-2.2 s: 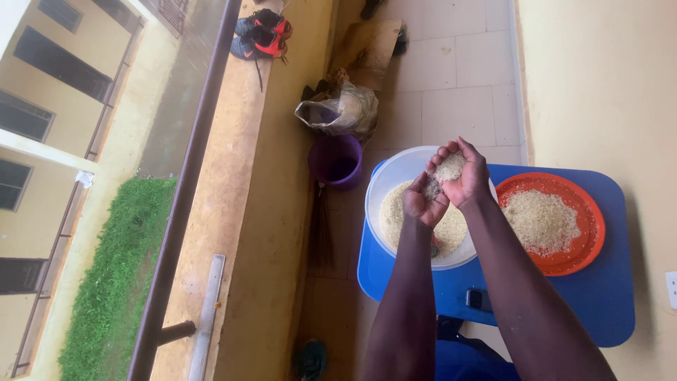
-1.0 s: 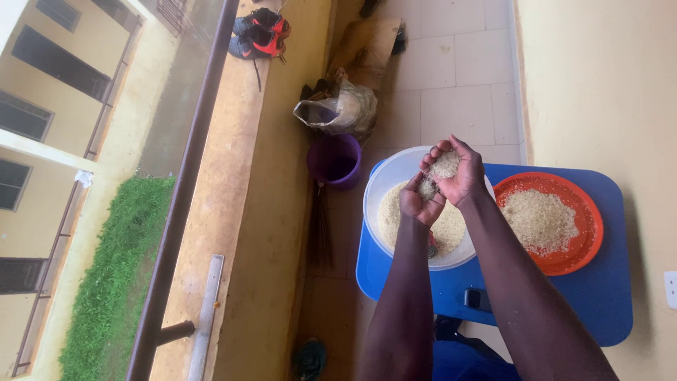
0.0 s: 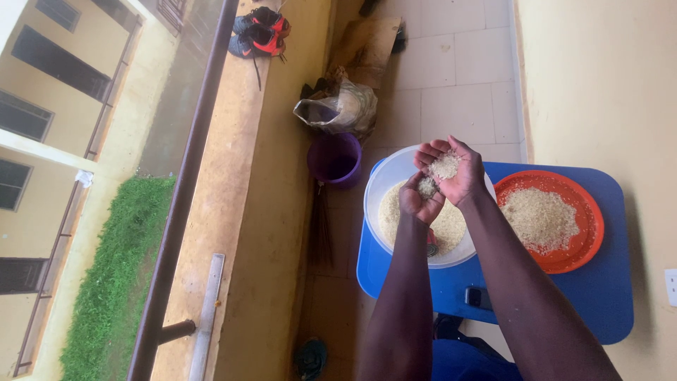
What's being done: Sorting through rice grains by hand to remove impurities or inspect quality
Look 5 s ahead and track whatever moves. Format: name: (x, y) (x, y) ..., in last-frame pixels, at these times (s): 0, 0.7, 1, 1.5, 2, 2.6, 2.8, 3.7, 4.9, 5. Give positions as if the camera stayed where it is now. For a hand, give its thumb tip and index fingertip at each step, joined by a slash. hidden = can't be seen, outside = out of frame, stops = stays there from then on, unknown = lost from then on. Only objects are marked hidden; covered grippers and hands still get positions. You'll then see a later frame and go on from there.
handful of rice grains: (440, 173) (439, 173) (440, 171) (437, 174) (437, 172) (434, 170) (433, 171) (429, 174) stops
right hand: (450, 134)/(434, 143) (448, 139)/(435, 146) (451, 140)/(434, 145) (448, 146)/(423, 141) (453, 144)/(424, 138) (455, 137)/(425, 133) (450, 140)/(423, 135) (445, 135)/(414, 137) (457, 136)/(447, 133) (465, 138)/(453, 139)

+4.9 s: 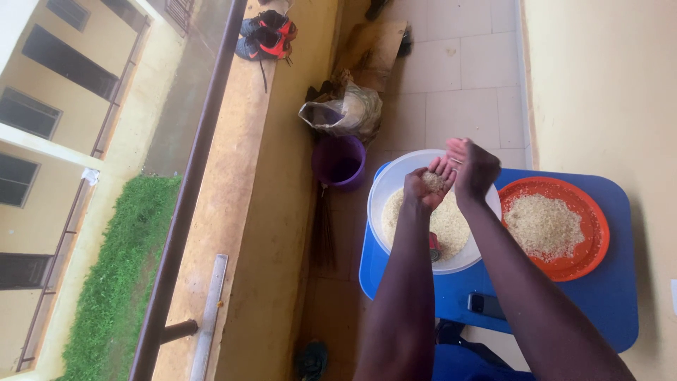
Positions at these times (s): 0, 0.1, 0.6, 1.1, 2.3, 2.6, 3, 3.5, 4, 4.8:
handful of rice grains: (433, 181) (430, 180) (434, 167) (447, 175) (462, 179) (475, 179) (511, 177) (570, 190) (573, 205) (572, 208)
left hand: (428, 167)/(439, 158) (424, 166)/(433, 156) (418, 143)/(423, 149) (419, 137)/(423, 152) (433, 140)/(434, 157) (441, 139)/(442, 156) (497, 116)/(491, 135) (538, 152)/(538, 164) (555, 173)/(564, 179) (574, 186)/(587, 187)
right hand: (462, 141)/(452, 138) (470, 142)/(458, 143) (451, 153)/(444, 157) (448, 154)/(443, 153) (471, 158)/(464, 158) (493, 159)/(486, 159) (525, 156)/(517, 156) (585, 175)/(575, 176) (589, 190)/(579, 192) (582, 193)/(568, 194)

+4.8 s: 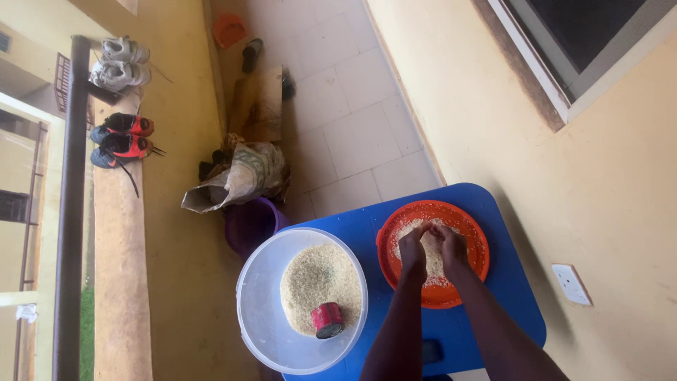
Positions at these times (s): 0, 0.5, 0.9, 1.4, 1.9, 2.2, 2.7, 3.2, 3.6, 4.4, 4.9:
handful of rice grains: hidden hidden hidden hidden hidden (297, 292) (289, 276) (276, 281) (282, 270) stops
left hand: (421, 228)/(434, 222) (422, 239)/(429, 237) (385, 229)/(399, 226) (271, 276)/(287, 265) (272, 287)/(292, 275) (272, 294)/(288, 289) (280, 279)/(292, 270) (287, 273)/(294, 267) (282, 266)/(285, 263) (277, 264)/(277, 264) (277, 264)/(277, 262)
right hand: (436, 224)/(428, 228) (429, 228)/(426, 236) (428, 221)/(419, 225) (308, 254)/(306, 259) (327, 267)/(328, 269) (297, 275)/(299, 282) (275, 265)/(266, 268) (275, 262)/(263, 263) (281, 251)/(270, 251) (272, 260)/(256, 255) (275, 260)/(261, 259)

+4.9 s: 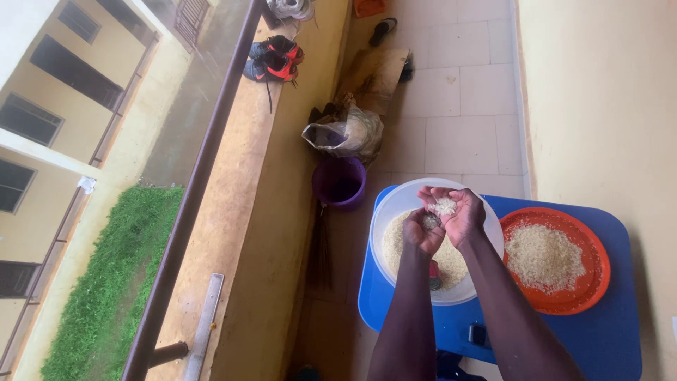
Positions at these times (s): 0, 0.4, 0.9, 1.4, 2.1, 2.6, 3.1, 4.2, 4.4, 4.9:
handful of rice grains: (440, 211) (438, 214) (435, 221) (432, 223) (423, 212) (437, 212) (445, 221) stops
left hand: (425, 203)/(428, 201) (427, 203)/(430, 201) (426, 205)/(431, 201) (425, 205)/(430, 199) (416, 195)/(422, 193) (421, 188)/(427, 190) (423, 184)/(431, 184) (424, 185)/(435, 182) stops
right hand: (452, 193)/(434, 188) (452, 193)/(437, 190) (443, 195)/(433, 194) (440, 202)/(417, 191) (464, 190)/(448, 185) (444, 202)/(441, 203) (444, 205)/(444, 208) stops

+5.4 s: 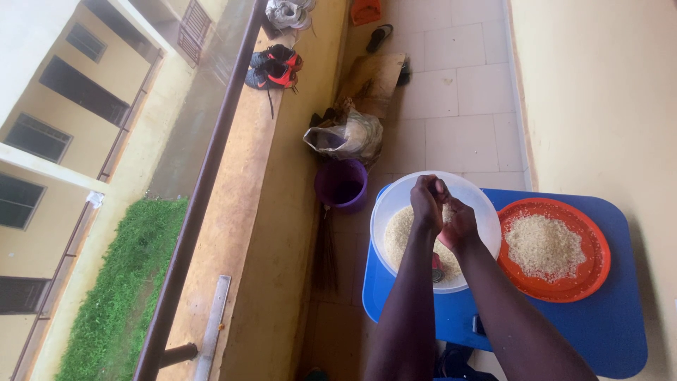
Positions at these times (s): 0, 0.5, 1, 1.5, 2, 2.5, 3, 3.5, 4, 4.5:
handful of rice grains: (446, 214) (446, 211) (467, 208) (446, 196) (443, 196) (437, 199) (434, 200) (429, 206) (427, 209) (425, 212)
left hand: (424, 179)/(437, 171) (422, 184)/(437, 174) (406, 193)/(420, 181) (417, 194)/(422, 185) (418, 192)/(423, 184) (420, 192)/(425, 186) (420, 191)/(426, 186) (422, 191)/(426, 187) (422, 191)/(428, 188) (417, 197)/(426, 188)
right hand: (442, 194)/(440, 193) (442, 189)/(443, 193) (473, 190)/(460, 182) (453, 169)/(431, 168) (450, 163)/(427, 167) (446, 163)/(427, 173) (433, 169)/(417, 170) (438, 176)/(413, 182) (439, 169)/(408, 178) (424, 169)/(409, 178)

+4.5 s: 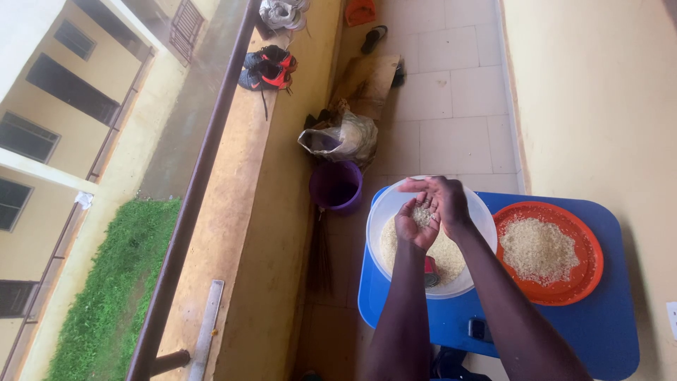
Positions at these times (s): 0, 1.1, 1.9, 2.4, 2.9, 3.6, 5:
handful of rice grains: (422, 216) (441, 214) (442, 214) (443, 214) (441, 215) hidden (560, 238)
left hand: (414, 201)/(423, 192) (423, 178)/(440, 182) (423, 178)/(439, 191) (425, 179)/(440, 190) (430, 184)/(448, 183) (436, 175)/(469, 174) (517, 215)/(538, 212)
right hand: (421, 174)/(406, 183) (431, 212)/(430, 198) (432, 208)/(434, 213) (444, 196)/(444, 197) (443, 199)/(432, 195) (432, 211)/(424, 191) (576, 221)/(559, 214)

